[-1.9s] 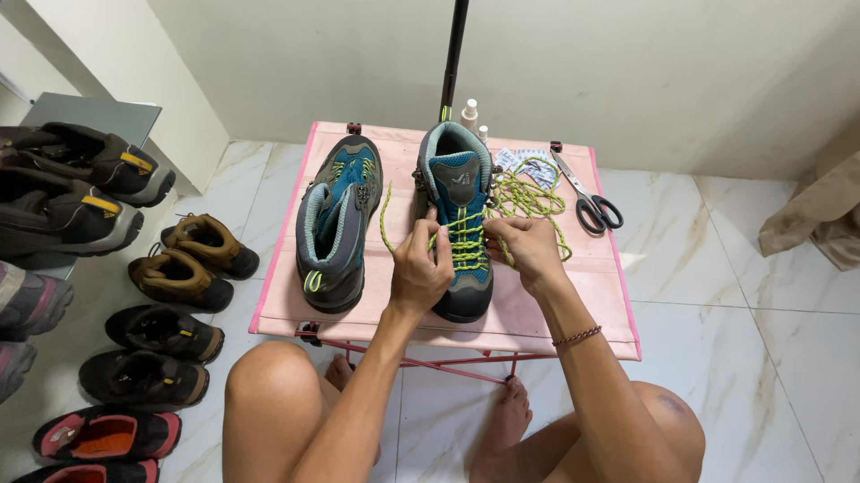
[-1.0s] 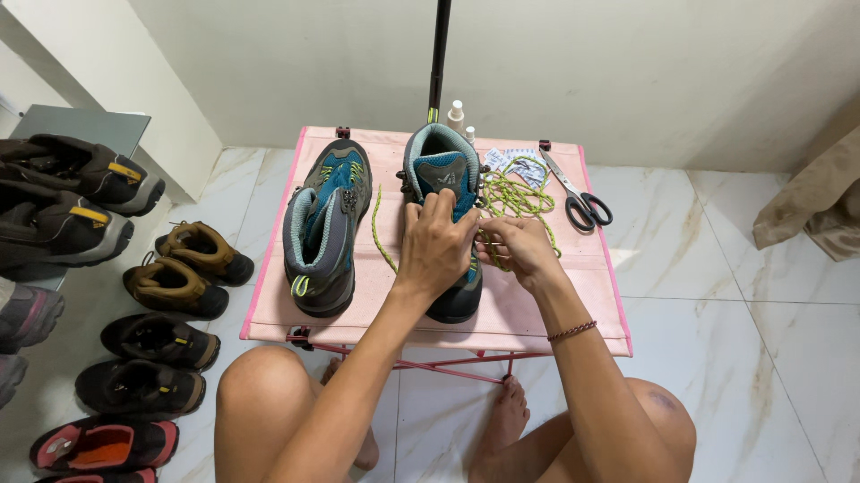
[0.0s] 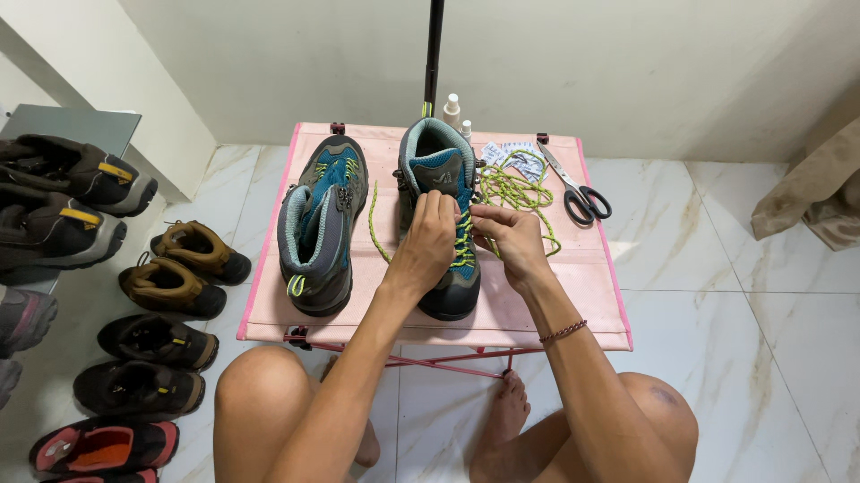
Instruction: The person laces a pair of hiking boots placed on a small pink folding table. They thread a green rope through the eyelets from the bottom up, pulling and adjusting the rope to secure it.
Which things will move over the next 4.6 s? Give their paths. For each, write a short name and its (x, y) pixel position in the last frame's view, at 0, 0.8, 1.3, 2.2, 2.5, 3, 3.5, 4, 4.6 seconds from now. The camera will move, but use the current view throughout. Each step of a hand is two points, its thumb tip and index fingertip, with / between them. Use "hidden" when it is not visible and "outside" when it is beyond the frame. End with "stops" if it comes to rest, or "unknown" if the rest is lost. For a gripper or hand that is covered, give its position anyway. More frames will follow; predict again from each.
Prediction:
left hand: (455, 211)/(453, 224) (450, 219)/(456, 225) (462, 227)/(469, 221) (457, 222)/(462, 224) (456, 223)/(461, 224) (453, 225)/(455, 232) (454, 227)/(456, 237) (454, 231)/(452, 240) (439, 232)/(447, 246)
right hand: (470, 221)/(470, 209) (473, 230)/(471, 225) (470, 230)/(473, 220) (472, 234)/(475, 221) (469, 233)/(473, 221) (472, 233)/(474, 223) (466, 235)/(474, 221) (447, 247)/(475, 225) (453, 244)/(474, 227)

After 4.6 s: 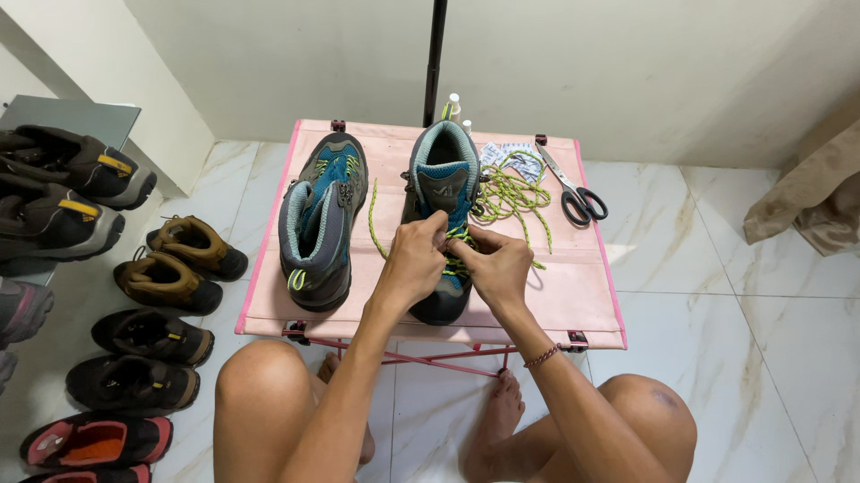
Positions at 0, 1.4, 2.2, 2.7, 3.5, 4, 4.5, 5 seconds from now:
left hand: (437, 229)/(445, 243) (446, 221)/(438, 248) (450, 219)/(446, 224) (466, 232)/(455, 232) (446, 216)/(443, 231) (434, 214)/(431, 226) (434, 217)/(430, 219) (429, 215)/(415, 231)
right hand: (451, 241)/(472, 225) (459, 234)/(469, 222) (468, 230)/(467, 224) (473, 227)/(469, 221) (477, 235)/(471, 222) (463, 229)/(466, 214) (481, 231)/(471, 230) (477, 237)/(469, 238)

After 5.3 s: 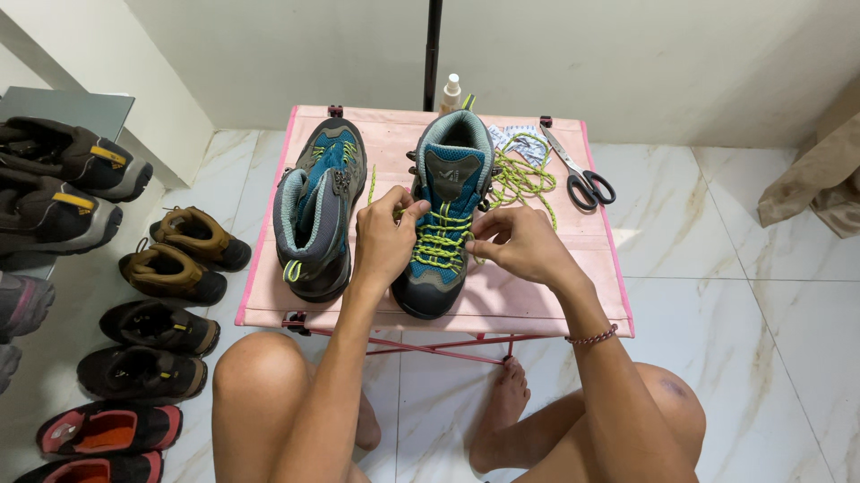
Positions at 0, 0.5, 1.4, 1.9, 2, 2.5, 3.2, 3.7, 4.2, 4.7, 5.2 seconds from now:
teal and grey hiking boot: (443, 215) (443, 214) (445, 214) (445, 215) (443, 216) (469, 218) stops
green rope bootlace: (442, 236) (442, 235) (442, 236) (443, 236) (443, 237) (474, 241) (472, 237) (470, 240) (462, 245) (466, 244) (472, 235)
left hand: (427, 199)/(413, 215) (416, 192)/(413, 212) (419, 196)/(409, 218) (428, 207)/(408, 228) (426, 210)/(403, 238) (441, 222)/(419, 250) (428, 192)/(427, 198) (436, 219)/(432, 216) (455, 230)/(457, 223) (468, 223)/(467, 222) (434, 209)/(439, 207)
right hand: (469, 251)/(471, 237) (476, 236)/(477, 237) (470, 227)/(474, 228) (491, 225)/(493, 229) (480, 214)/(484, 230) (502, 197)/(499, 205) (504, 192)/(504, 201) (475, 203)/(476, 202) (456, 221)/(442, 206) (476, 222)/(452, 216) (494, 209)/(484, 211)

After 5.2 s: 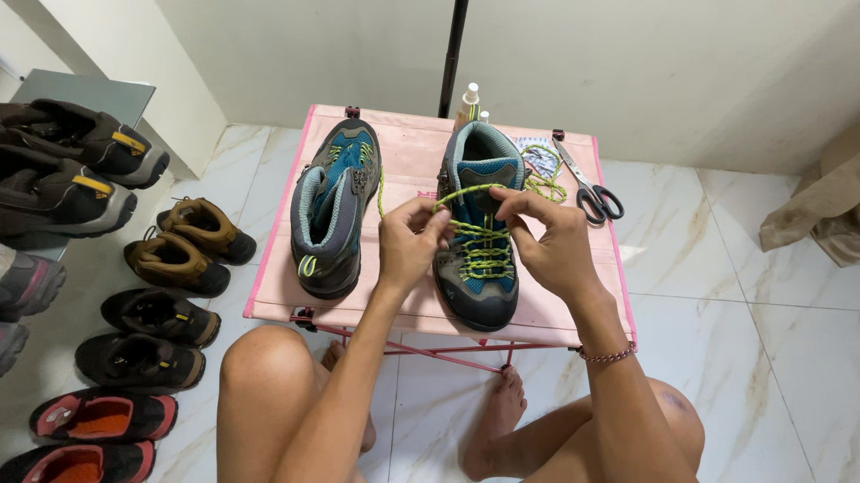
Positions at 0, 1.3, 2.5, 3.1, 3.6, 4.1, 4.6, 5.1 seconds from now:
left hand: (446, 215)/(451, 214) (412, 203)/(422, 213) (428, 247)/(415, 198) (456, 248)/(456, 248) (448, 247)/(446, 224) (438, 244)/(438, 228) (412, 259)/(410, 241) (444, 232)/(443, 230)
right hand: (507, 219)/(498, 220) (522, 230)/(523, 223) (504, 236)/(488, 236) (493, 243)/(483, 235) (509, 235)/(505, 218) (516, 197)/(512, 196) (504, 226)/(486, 230) (478, 247)/(474, 226)

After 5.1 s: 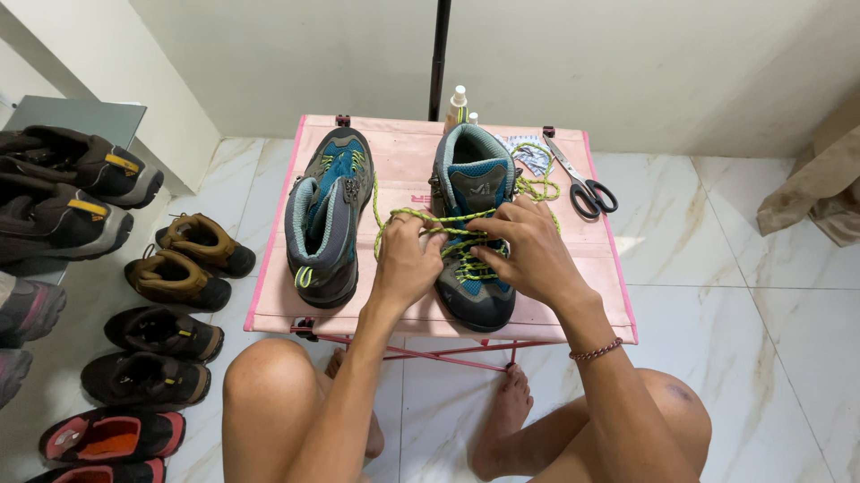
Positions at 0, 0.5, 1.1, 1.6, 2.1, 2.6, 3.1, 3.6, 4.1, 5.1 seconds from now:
left hand: (439, 235)/(439, 233) (431, 220)/(431, 220) (443, 226)/(451, 186) (428, 202)/(433, 211) (461, 239)/(463, 250) (391, 195)/(399, 212) (390, 196)/(386, 184) (457, 248)/(454, 244) (448, 234)/(445, 233) (444, 229)/(451, 230)
right hand: (474, 248)/(469, 227) (511, 208)/(504, 203) (480, 236)/(459, 188) (513, 212)/(503, 198) (512, 206)/(505, 204) (499, 224)/(491, 212) (486, 244)/(479, 230) (468, 243)/(467, 237) (485, 225)/(496, 224) (454, 235)/(507, 193)

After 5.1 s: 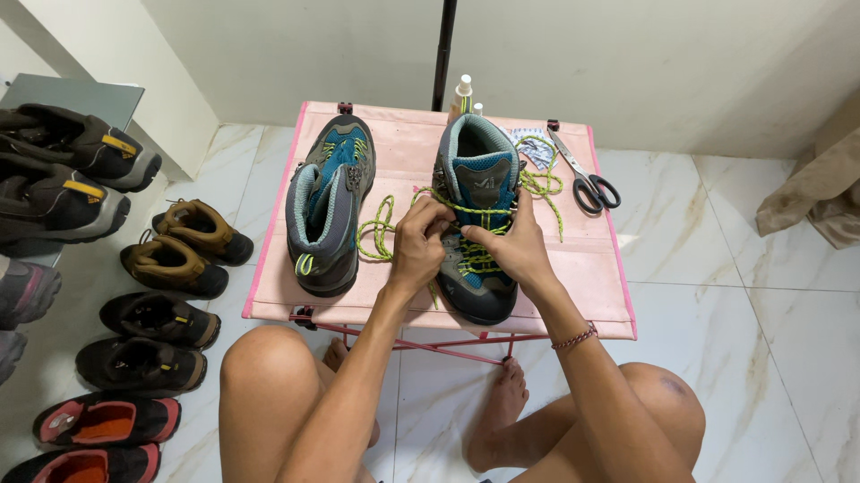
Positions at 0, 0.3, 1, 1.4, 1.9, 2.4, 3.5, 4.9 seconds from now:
left hand: (447, 220)/(454, 222) (447, 215)/(455, 218) (450, 216)/(444, 219) (448, 209)/(443, 214) (443, 210)/(447, 224) (434, 205)/(440, 219) (438, 192)/(433, 218) (444, 213)/(438, 205)
right hand: (458, 226)/(511, 185) (460, 224)/(511, 182) (452, 242)/(515, 188) (450, 238)/(517, 187) (445, 242)/(515, 190) (493, 204)/(530, 157) (518, 177)/(526, 163) (584, 236)/(558, 216)

